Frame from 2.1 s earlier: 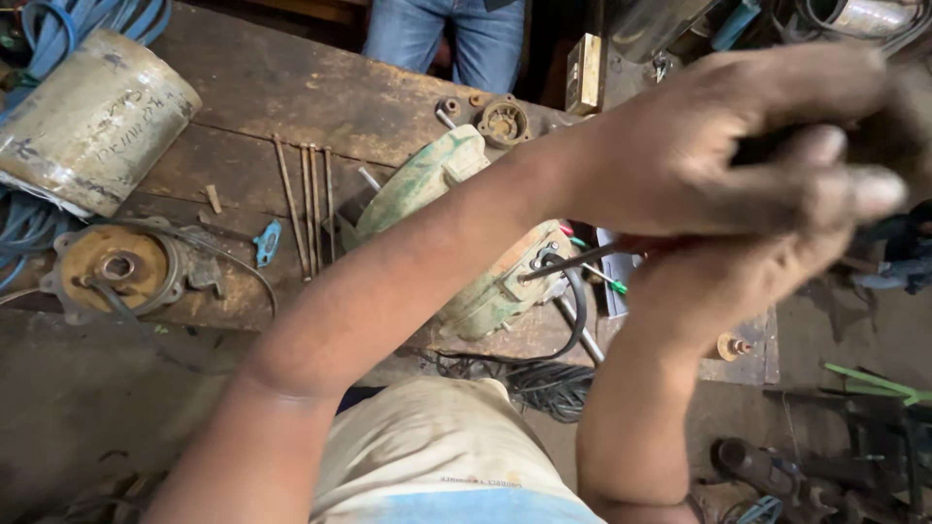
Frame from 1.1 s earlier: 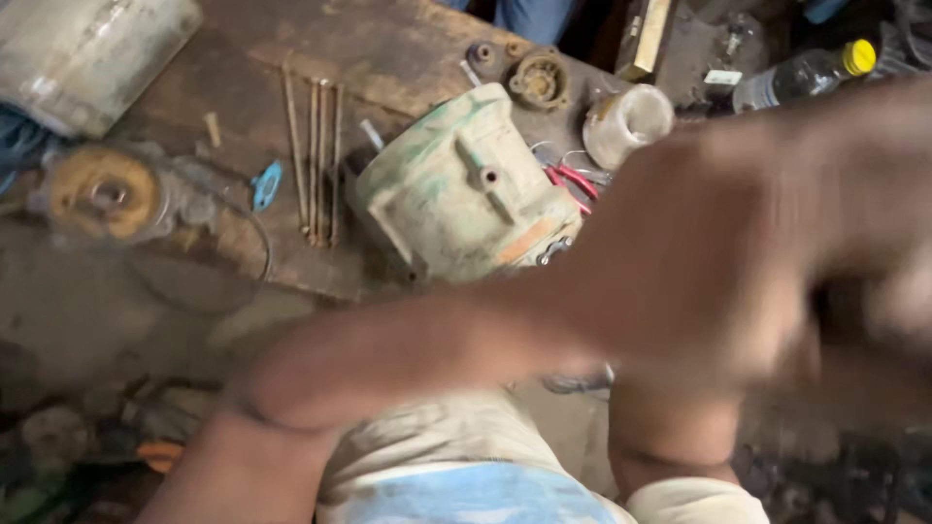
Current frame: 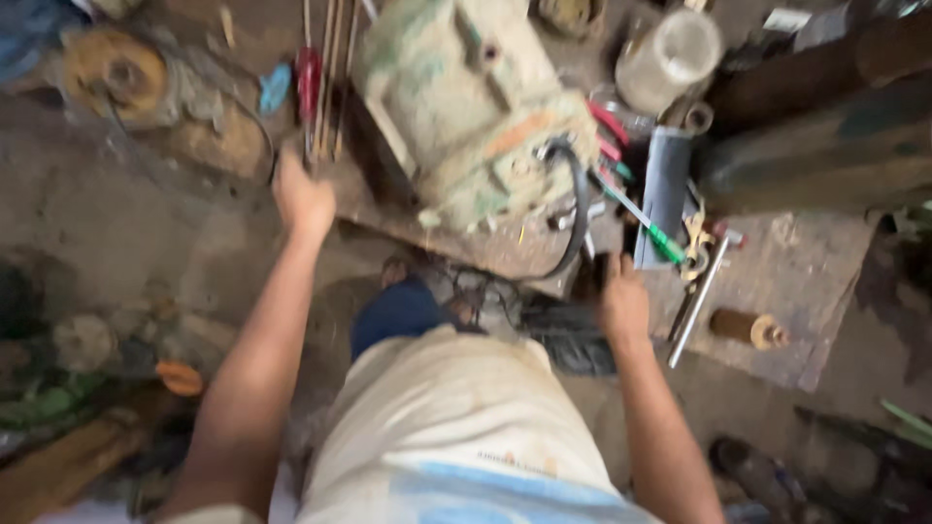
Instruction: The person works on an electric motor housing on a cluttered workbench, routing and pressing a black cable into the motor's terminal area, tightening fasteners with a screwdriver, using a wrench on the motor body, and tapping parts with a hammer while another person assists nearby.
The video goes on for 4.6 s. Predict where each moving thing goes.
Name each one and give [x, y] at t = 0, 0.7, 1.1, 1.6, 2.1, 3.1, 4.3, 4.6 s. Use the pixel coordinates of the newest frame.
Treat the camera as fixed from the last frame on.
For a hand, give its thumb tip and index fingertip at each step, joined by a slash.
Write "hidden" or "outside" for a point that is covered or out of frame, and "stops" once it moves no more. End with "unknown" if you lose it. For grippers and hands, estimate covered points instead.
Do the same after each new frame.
red-handled screwdriver: [307, 119] [329, 101] [330, 119] stops
steel-handled hammer: [588, 247] [642, 280] [633, 237] [578, 213] [597, 218] [655, 212] [624, 204] [628, 213]
left hand: [323, 154]/[300, 112] [315, 137]/[306, 104] [508, 220]/[493, 105] stops
right hand: [592, 272]/[609, 235] [627, 314]/[648, 278] [626, 301]/[643, 246] [604, 276]/[605, 212] [596, 256]/[611, 197] [623, 260]/[631, 200] [607, 246]/[610, 193] [617, 247]/[609, 193]

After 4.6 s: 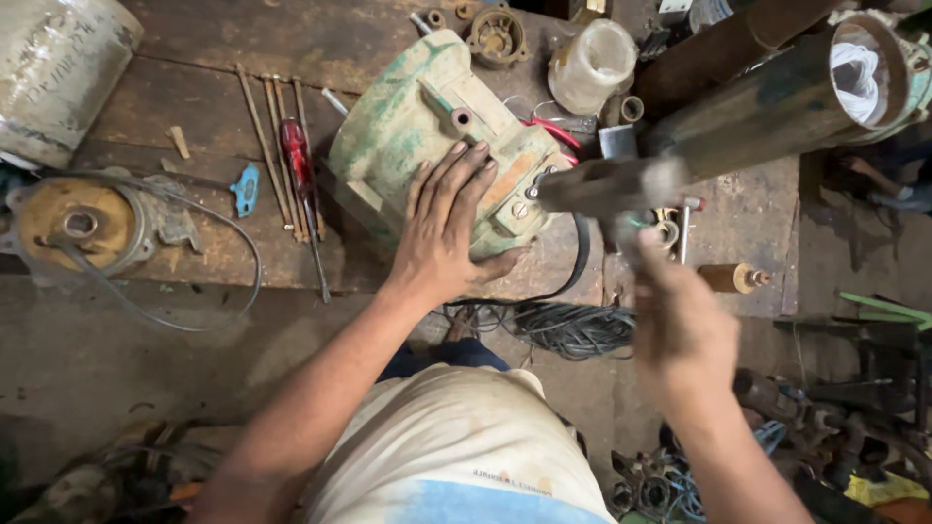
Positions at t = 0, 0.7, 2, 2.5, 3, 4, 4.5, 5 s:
red-handled screwdriver: [304, 194] [304, 194] [304, 194] [304, 194] [304, 194] [304, 194] [314, 191] [352, 171]
steel-handled hammer: [629, 224] [703, 263] [637, 265] [561, 256] [574, 254] [566, 253] [578, 261] [578, 261]
left hand: [521, 252]/[490, 164] [521, 251]/[488, 164] [514, 250]/[520, 205] [485, 284]/[491, 254] [438, 317]/[420, 289] [294, 298]/[284, 282] [340, 273]/[321, 270] [360, 292]/[352, 292]
right hand: [639, 262]/[624, 222] [709, 314]/[723, 272] [643, 307]/[652, 274] [593, 291]/[587, 258] [593, 283]/[592, 248] [573, 250]/[599, 235] [603, 269]/[617, 259] [623, 268]/[634, 209]

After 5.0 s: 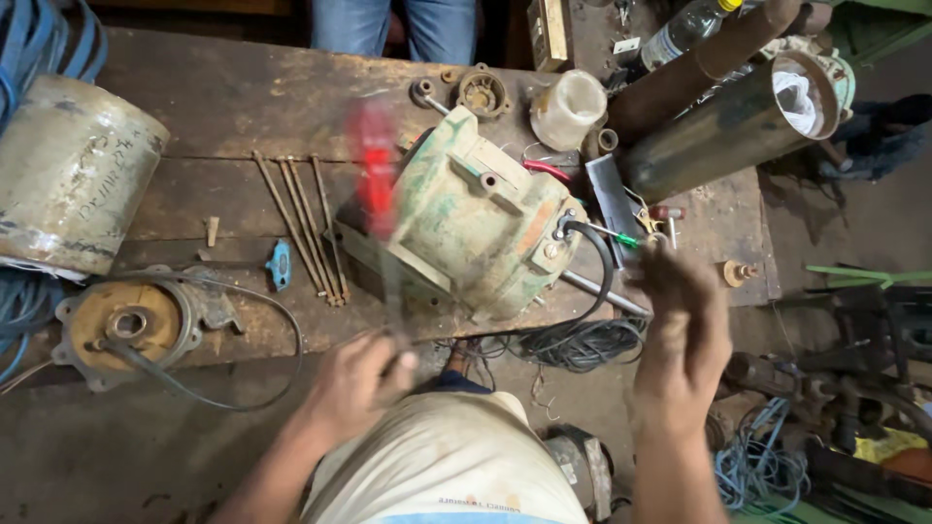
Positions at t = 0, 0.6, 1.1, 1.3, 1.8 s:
red-handled screwdriver: [384, 240] [727, 212] [719, 212] [720, 212] [694, 209]
left hand: [414, 351]/[403, 352] [557, 241]/[576, 235] [553, 240]/[567, 235] [541, 235]/[563, 236] [631, 153]/[670, 113]
right hand: [677, 304]/[668, 251] outside/[891, 135] [917, 208]/[838, 179] [906, 193]/[833, 173] outside/[818, 137]

